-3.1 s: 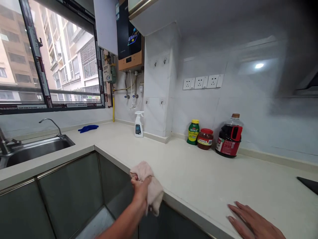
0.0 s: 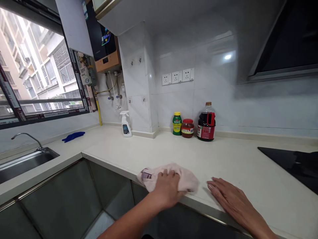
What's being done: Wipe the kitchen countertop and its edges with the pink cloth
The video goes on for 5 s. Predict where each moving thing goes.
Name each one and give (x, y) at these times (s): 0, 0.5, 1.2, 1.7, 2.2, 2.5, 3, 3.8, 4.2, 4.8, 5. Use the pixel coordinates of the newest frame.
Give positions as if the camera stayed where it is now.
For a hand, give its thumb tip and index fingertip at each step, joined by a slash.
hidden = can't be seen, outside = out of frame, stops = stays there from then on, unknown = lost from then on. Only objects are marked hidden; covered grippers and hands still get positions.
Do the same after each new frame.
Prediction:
pink cloth: (168, 179) (162, 169) (116, 163) (160, 178) (193, 192) (189, 188) (202, 183) (183, 163) (231, 166) (199, 183) (180, 175)
left hand: (187, 193)/(182, 180) (174, 167)/(174, 157) (122, 159)/(120, 154) (177, 177)/(173, 168) unknown
right hand: (212, 192)/(207, 184) (213, 193)/(209, 186) (210, 194)/(208, 187) (215, 192)/(208, 185) (193, 180)/(189, 170) (175, 183)/(177, 177) (198, 177)/(197, 172) (177, 158)/(179, 158) (223, 158)/(225, 159) (189, 178)/(191, 171) (170, 172)/(170, 166)

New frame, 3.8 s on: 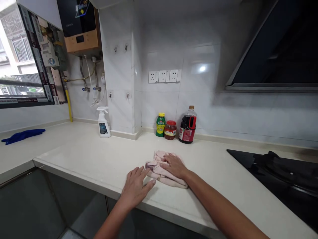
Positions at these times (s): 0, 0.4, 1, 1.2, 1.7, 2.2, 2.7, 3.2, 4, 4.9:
pink cloth: (166, 169) (209, 170) (183, 193) (164, 185) (206, 175) (219, 209) (167, 190) (233, 208) (169, 206) (217, 225)
left hand: (153, 182)/(150, 170) (153, 183)/(150, 174) (156, 181)/(152, 173) (153, 180)/(152, 172) (153, 180)/(150, 173) (155, 180)/(152, 173) (149, 177)/(150, 172) (152, 178)/(151, 174) (150, 179)/(150, 174) (155, 183)/(151, 175)
right hand: (161, 165)/(163, 163) (203, 163)/(203, 163) (174, 188)/(175, 179) (154, 183)/(153, 174) (200, 169)/(200, 165) (207, 204)/(206, 191) (162, 185)/(161, 177) (224, 200)/(221, 190) (167, 216)/(160, 207) (207, 236)/(201, 211)

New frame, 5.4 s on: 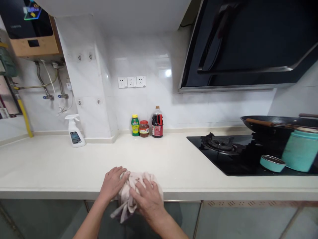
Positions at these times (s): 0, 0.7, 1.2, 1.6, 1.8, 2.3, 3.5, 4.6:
pink cloth: (137, 194) (199, 194) (161, 195) (191, 193) (196, 187) (138, 189) (148, 180) (150, 171)
right hand: (134, 199)/(130, 191) (200, 197)/(191, 186) (167, 204)/(157, 190) (193, 194)/(187, 181) (196, 177)/(192, 171) (138, 177)/(137, 176) (145, 172)/(145, 164) (147, 164)/(147, 161)

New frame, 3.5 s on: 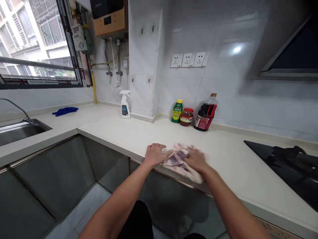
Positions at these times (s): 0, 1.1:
pink cloth: (183, 163) (186, 156)
right hand: (182, 155)/(182, 149) (185, 149)/(184, 147)

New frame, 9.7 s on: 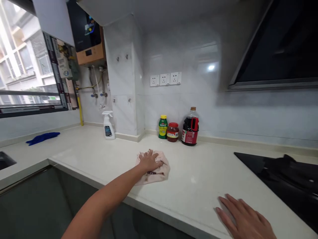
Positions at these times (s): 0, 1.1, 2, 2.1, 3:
pink cloth: (152, 167) (203, 209) hidden hidden (184, 223)
left hand: (163, 163)/(158, 155) (225, 216)/(222, 196) unknown
right hand: (225, 220)/(218, 204) (231, 210)/(224, 195) (270, 229)/(258, 215) (271, 229)/(259, 216) (193, 227)/(191, 207)

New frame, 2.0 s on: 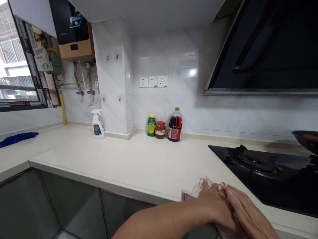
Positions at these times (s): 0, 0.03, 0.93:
right hand: (227, 195)/(221, 188) (228, 195)/(222, 189) (177, 203)/(175, 189)

